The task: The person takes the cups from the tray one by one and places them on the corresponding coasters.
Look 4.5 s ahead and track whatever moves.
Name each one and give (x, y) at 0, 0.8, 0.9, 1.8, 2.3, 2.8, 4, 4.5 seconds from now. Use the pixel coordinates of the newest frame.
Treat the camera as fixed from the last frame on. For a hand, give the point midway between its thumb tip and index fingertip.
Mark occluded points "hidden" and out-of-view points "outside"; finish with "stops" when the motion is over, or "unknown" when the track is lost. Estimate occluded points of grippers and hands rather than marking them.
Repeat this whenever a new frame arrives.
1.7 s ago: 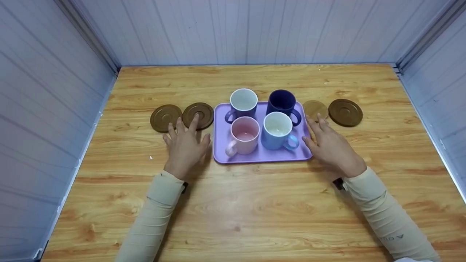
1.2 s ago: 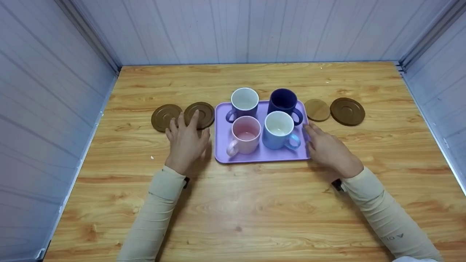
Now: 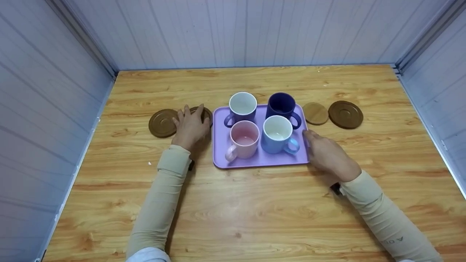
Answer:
dark brown round coaster: (197, 119) (197, 119) (197, 119) (199, 111) (201, 106) (204, 100) (221, 95) (226, 95)
left hand: (203, 109) (206, 114) (206, 114) (207, 106) (208, 102) (210, 95) (227, 91) (231, 93)

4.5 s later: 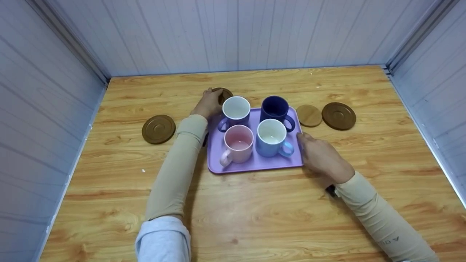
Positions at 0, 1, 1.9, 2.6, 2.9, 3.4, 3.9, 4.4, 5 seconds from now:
left hand: (224, 97) (222, 93) (196, 94) (201, 119) (204, 130) (209, 137) stops
right hand: (298, 140) (297, 139) (297, 139) (297, 139) (297, 139) (297, 139) (297, 139) (298, 139) (309, 124)

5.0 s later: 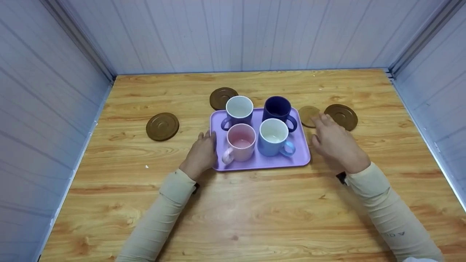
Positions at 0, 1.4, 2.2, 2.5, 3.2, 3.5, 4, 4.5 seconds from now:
light wooden round coaster: (310, 116) (311, 116) (310, 112) (308, 106) (302, 98) (298, 95) (286, 93) (282, 93)
right hand: (311, 125) (301, 116) (301, 111) (300, 106) (294, 95) (290, 93) (275, 92) (272, 93)

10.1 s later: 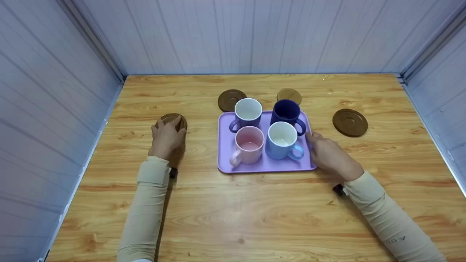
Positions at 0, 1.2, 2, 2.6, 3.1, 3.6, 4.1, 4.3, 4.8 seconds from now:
dark brown round coaster: (172, 126) (173, 124) (182, 111) (185, 105) stops
left hand: (180, 121) (183, 120) (192, 107) (195, 101) (195, 99) unknown

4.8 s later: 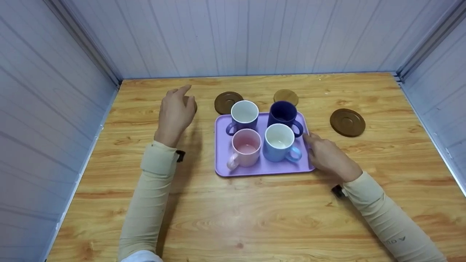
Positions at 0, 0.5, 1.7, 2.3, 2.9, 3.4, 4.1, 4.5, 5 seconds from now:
left hand: (190, 90) (205, 115) (217, 141) stops
right hand: (303, 140) (302, 140) (303, 140) (303, 140) (313, 131) (334, 118) (332, 115) (333, 116) (335, 117)

